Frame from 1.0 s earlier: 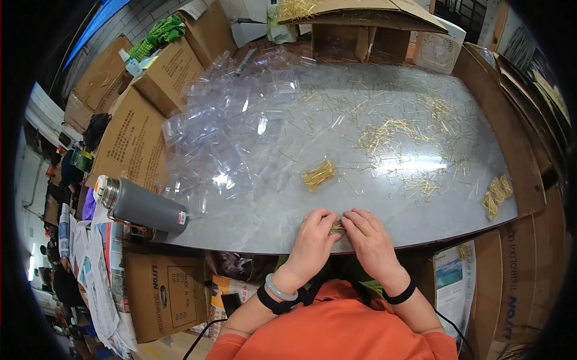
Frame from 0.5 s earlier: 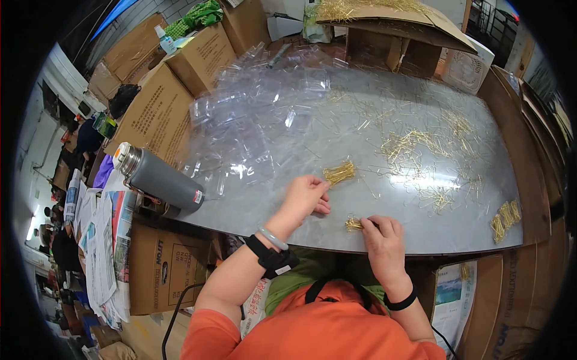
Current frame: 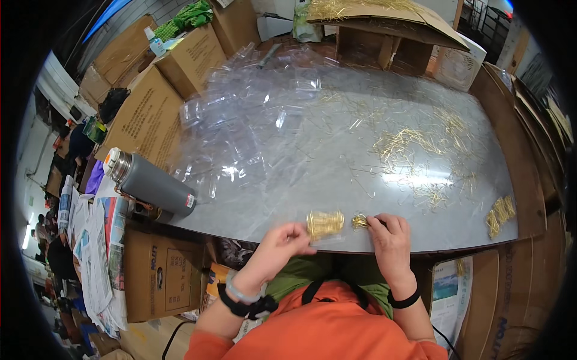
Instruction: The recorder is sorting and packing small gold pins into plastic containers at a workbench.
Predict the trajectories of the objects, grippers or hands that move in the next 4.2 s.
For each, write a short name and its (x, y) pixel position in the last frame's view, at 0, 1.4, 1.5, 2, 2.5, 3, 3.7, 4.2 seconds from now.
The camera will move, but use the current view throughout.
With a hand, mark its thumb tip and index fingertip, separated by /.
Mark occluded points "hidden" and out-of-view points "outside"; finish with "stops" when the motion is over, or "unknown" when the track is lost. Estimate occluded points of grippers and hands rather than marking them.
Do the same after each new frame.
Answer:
clear plastic container of gold pins: (325, 224) (341, 237) (341, 239) (353, 235) (355, 235) (356, 237) (352, 232) (343, 229)
left hand: (307, 237)/(309, 241) (324, 242)/(324, 225) (325, 243)/(327, 223) (345, 248)/(350, 218) (345, 247)/(351, 219) (345, 254)/(351, 227) (343, 256)/(347, 219) (334, 255)/(332, 199)
right hand: (373, 229)/(371, 219) (354, 232)/(353, 225) (355, 232)/(354, 225) (360, 243)/(366, 218) (360, 242)/(372, 217) (362, 249)/(375, 224) (347, 252)/(365, 217) (332, 250)/(347, 214)

